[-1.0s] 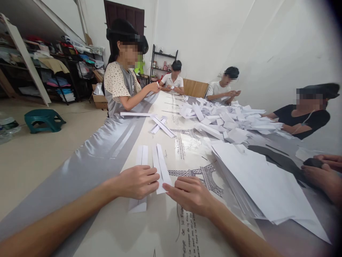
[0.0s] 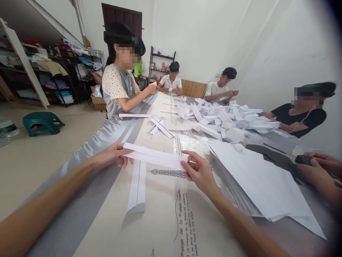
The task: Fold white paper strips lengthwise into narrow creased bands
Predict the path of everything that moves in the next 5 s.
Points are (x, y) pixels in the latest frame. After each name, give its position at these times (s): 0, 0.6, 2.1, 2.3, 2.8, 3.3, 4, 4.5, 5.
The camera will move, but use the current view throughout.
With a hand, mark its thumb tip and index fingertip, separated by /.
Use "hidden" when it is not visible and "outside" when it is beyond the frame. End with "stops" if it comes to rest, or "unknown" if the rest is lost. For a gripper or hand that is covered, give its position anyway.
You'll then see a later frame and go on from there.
folded white paper strip: (156, 157) (128, 131) (136, 135) stops
white paper sheet folded lengthwise: hidden hidden (231, 171) (232, 173) (232, 176) (180, 178) (164, 179) (164, 182) (163, 184)
left hand: (135, 152)/(132, 159) (121, 137)/(119, 140) (123, 144)/(127, 139) (124, 143)/(129, 140) (140, 157)/(146, 157) (162, 169)/(155, 176) (155, 160)/(147, 168) (155, 160)/(153, 164) (158, 174)/(159, 178)
right hand: (182, 161)/(181, 155) (223, 162)/(223, 158) (226, 162)/(223, 165) (225, 162)/(223, 164) (226, 157)/(223, 161) (167, 181)/(162, 183) (172, 173)/(170, 170) (172, 173)/(167, 160) (167, 191)/(161, 167)

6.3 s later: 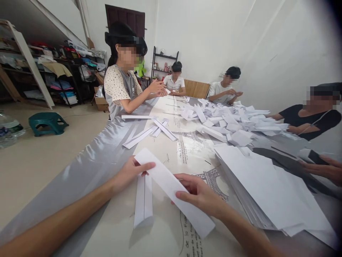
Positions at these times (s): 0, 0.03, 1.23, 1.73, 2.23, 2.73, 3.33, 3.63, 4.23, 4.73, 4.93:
white paper sheet folded lengthwise: (172, 188) (172, 188) (174, 194) (172, 207) (157, 190) (150, 189) (149, 187) (158, 188) (160, 197) (172, 182) (172, 178)
folded white paper strip: (144, 191) (144, 191) (144, 191) (144, 191) (144, 191) (144, 191) (144, 191) (144, 191) (153, 202) stops
left hand: (156, 164)/(150, 170) (154, 162)/(150, 168) (152, 160)/(151, 161) (152, 188)/(151, 191) (143, 180)/(139, 186) (139, 180)/(135, 186) (136, 176)/(135, 182) (145, 179)/(144, 185) (159, 188)/(154, 197) (146, 169)/(140, 176) (142, 163)/(139, 168)
right hand: (176, 194)/(166, 177) (177, 193)/(167, 177) (175, 184)/(183, 198) (172, 197)/(187, 207) (183, 180)/(188, 191) (181, 183)/(184, 190) (181, 184)/(183, 189) (185, 183)/(185, 187) (175, 191)/(173, 198) (195, 178)/(193, 185) (196, 177)/(196, 185)

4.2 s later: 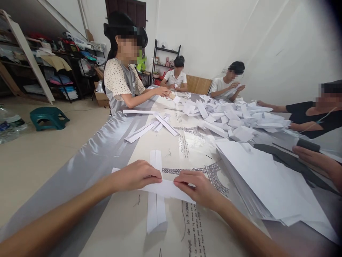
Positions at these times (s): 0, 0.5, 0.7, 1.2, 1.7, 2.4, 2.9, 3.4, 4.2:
white paper sheet folded lengthwise: (162, 188) (174, 174) (174, 171) (183, 194) (185, 198) (171, 178) (167, 171) (166, 169) (171, 193)
left hand: (162, 180)/(157, 188) (149, 162)/(142, 169) (145, 156)/(141, 161) (158, 166)/(155, 173) (156, 173)/(155, 179) (142, 158)/(134, 166) (137, 155)/(130, 162) (137, 154)/(131, 161) (155, 179)/(154, 184)
right hand: (177, 182)/(175, 190) (197, 170)/(195, 177) (197, 170)/(197, 177) (182, 187)/(189, 196) (180, 188)/(198, 198) (190, 176)/(198, 187) (194, 169)/(198, 180) (196, 168)/(203, 179) (182, 187)/(184, 194)

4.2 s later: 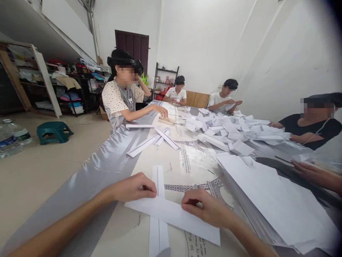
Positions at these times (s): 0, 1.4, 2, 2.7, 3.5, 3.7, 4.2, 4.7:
white paper sheet folded lengthwise: (172, 213) (181, 204) (178, 207) (178, 198) (179, 195) (180, 204) (179, 212) (178, 210)
left hand: (156, 196)/(154, 203) (142, 170)/(140, 176) (150, 175)/(144, 181) (148, 158)/(150, 168) (159, 184)/(165, 182) (159, 183)/(156, 189) (160, 188)/(168, 189) (162, 191)/(165, 188)
right hand: (184, 207)/(186, 215) (189, 198)/(193, 206) (183, 216)/(175, 189) (182, 204)/(173, 186) (182, 196)/(175, 182) (180, 199)/(171, 187) (183, 199)/(169, 192) (183, 200)/(169, 193)

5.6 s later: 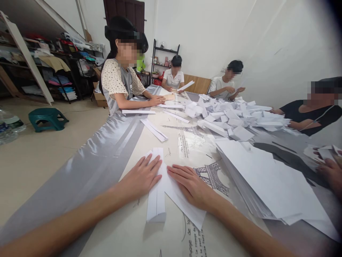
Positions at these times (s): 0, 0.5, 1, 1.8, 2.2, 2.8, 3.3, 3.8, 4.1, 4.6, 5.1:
white paper sheet folded lengthwise: (174, 187) (175, 187) (171, 184) (170, 184) (170, 184) (170, 185) (170, 185) (170, 183) (171, 177) stops
folded white paper strip: (157, 184) (157, 184) (152, 180) stops
left hand: (161, 177)/(162, 162) (160, 175)/(161, 162) (155, 173)/(158, 160) (156, 175)/(165, 165) (156, 175)/(168, 167) (156, 175)/(165, 165) (155, 175)/(164, 164) (156, 184)/(165, 166) (158, 177)/(165, 166) (159, 173)/(164, 166) (161, 168)/(160, 169)
right hand: (180, 181)/(166, 172) (180, 183)/(167, 178) (179, 185)/(167, 178) (178, 185)/(168, 180) (177, 185)/(171, 183) (178, 184)/(171, 181) (178, 184)/(174, 185) (180, 183)/(173, 183) (181, 185)/(176, 183) (181, 189)/(175, 183) (182, 185)/(175, 182)

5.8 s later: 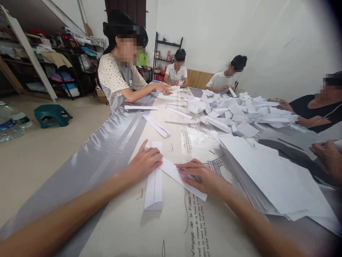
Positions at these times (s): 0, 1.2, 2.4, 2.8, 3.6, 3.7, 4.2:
left hand: (161, 160)/(161, 161) (164, 170)/(168, 163) (164, 174)/(167, 165) (160, 166)/(163, 167) (163, 181)/(152, 178) (161, 177)/(149, 176) (156, 166)/(146, 169)
right hand: (185, 179)/(178, 179) (181, 185)/(175, 176) (186, 184)/(174, 168) (189, 177)/(178, 169) (184, 182)/(184, 190) (184, 182)/(186, 190) (188, 181)/(185, 185)

